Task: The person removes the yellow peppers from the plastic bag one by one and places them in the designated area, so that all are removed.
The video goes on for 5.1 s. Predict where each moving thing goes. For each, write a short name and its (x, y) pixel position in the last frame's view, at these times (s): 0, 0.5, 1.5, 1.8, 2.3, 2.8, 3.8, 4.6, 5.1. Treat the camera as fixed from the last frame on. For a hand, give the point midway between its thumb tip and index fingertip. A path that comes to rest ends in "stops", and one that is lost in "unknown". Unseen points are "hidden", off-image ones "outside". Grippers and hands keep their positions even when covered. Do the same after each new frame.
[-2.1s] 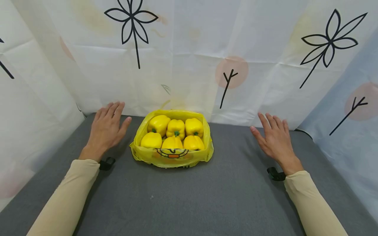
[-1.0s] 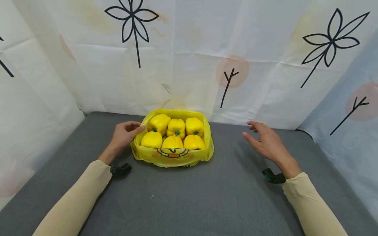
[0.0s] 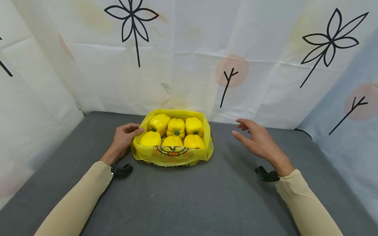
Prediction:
yellow bell pepper: (194, 142) (194, 142) (194, 142) (193, 142) (193, 143) (193, 143) (200, 131) (218, 121) (225, 123)
right hand: (234, 127) (214, 118) (195, 136) (194, 139) (194, 142) (193, 143) (201, 128) (220, 118) (226, 119)

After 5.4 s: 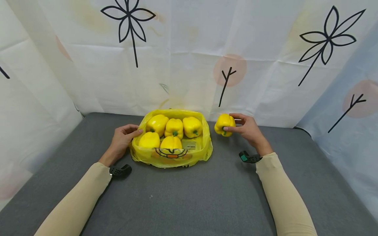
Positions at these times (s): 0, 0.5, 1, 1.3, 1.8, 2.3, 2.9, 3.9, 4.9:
right hand: (227, 121) (226, 125) (225, 125) (225, 125) (226, 123) (224, 117) (213, 117) (192, 130) (184, 135)

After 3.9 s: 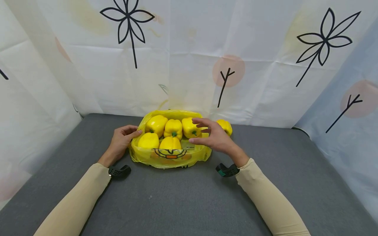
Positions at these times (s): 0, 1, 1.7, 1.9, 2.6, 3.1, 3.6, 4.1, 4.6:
yellow bell pepper: (170, 144) (170, 144) (170, 144) (170, 144) (170, 145) (170, 145) (171, 145) (174, 138) (186, 131)
right hand: (191, 131) (183, 135) (175, 139) (173, 141) (171, 145) (170, 146) (170, 145) (175, 135) (188, 129)

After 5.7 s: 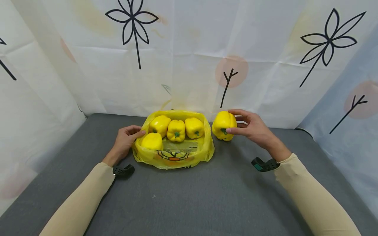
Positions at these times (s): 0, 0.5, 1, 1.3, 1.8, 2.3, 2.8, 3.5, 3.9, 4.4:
yellow bell pepper: (224, 125) (235, 122) (242, 122) (246, 123) (249, 125) (247, 128) (246, 131) (246, 132) stops
right hand: (227, 120) (238, 119) (245, 118) (249, 118) (251, 121) unknown

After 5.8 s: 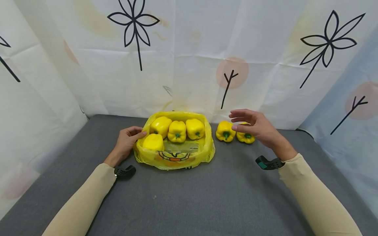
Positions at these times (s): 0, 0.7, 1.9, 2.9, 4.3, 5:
right hand: (231, 121) (217, 120) (195, 116) (178, 117) (158, 136) (154, 140)

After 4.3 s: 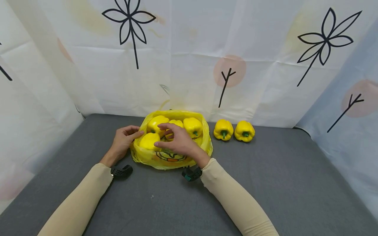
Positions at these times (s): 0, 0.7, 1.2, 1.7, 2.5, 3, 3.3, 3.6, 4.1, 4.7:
yellow bell pepper: (150, 142) (150, 143) (150, 143) (150, 144) (151, 141) (152, 137) (153, 134) (154, 131) (156, 127) (157, 125)
right hand: (155, 135) (151, 139) (151, 142) (149, 144) (150, 142) (152, 136) (154, 132) (155, 130) (157, 127) (159, 125)

